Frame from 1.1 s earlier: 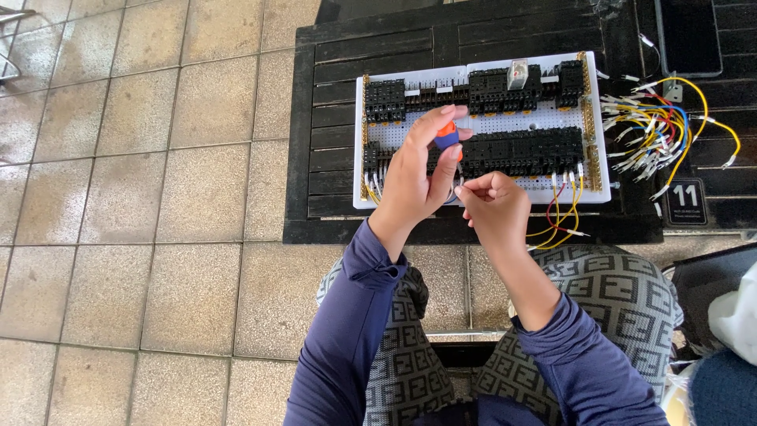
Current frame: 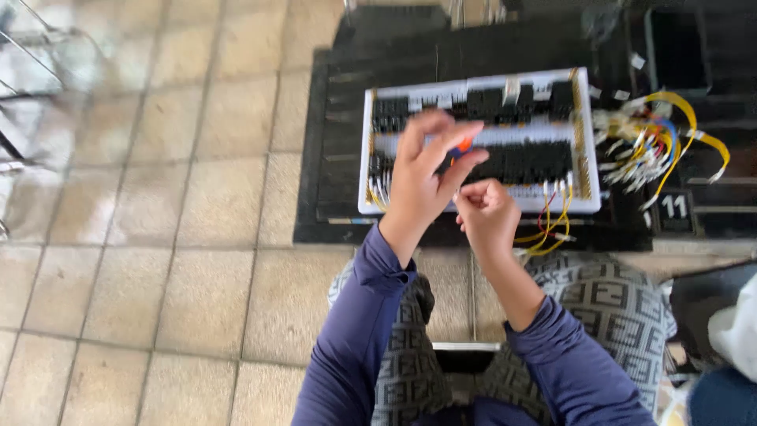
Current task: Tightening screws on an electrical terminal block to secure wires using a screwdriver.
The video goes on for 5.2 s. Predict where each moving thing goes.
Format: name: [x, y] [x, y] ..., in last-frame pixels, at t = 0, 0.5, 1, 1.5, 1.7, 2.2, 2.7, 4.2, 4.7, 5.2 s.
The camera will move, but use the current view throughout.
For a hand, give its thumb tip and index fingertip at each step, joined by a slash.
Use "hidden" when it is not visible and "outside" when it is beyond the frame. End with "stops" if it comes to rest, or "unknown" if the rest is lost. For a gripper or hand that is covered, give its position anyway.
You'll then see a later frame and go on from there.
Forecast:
orange and blue screwdriver: [459, 150] [472, 161] [463, 147] [466, 129] [472, 144] [461, 141] [459, 137] [418, 114] stops
left hand: [482, 148]/[476, 119] [488, 151]/[494, 138] [478, 143]/[481, 116] [469, 139]/[482, 108] [490, 152]/[491, 114] [472, 141]/[470, 109] [469, 142]/[462, 101] [418, 115]/[397, 88] [431, 105]/[409, 79] [426, 113]/[411, 88]
right hand: [460, 194]/[463, 192] [463, 199]/[480, 170] [457, 192]/[464, 170] [464, 189]/[472, 158] [470, 191]/[473, 159] stops

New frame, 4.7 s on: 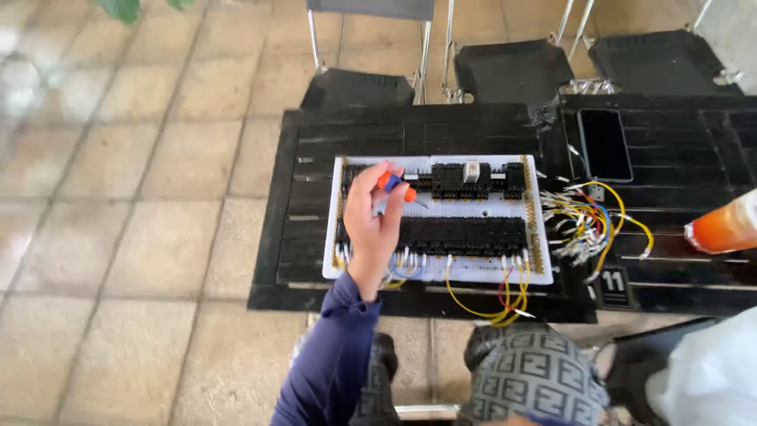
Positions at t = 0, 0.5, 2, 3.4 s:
orange and blue screwdriver: [399, 188] [395, 192] [366, 207] [369, 222]
left hand: [403, 184]/[383, 160] [398, 193]/[384, 169] [367, 203]/[348, 182] [380, 221]/[369, 203]

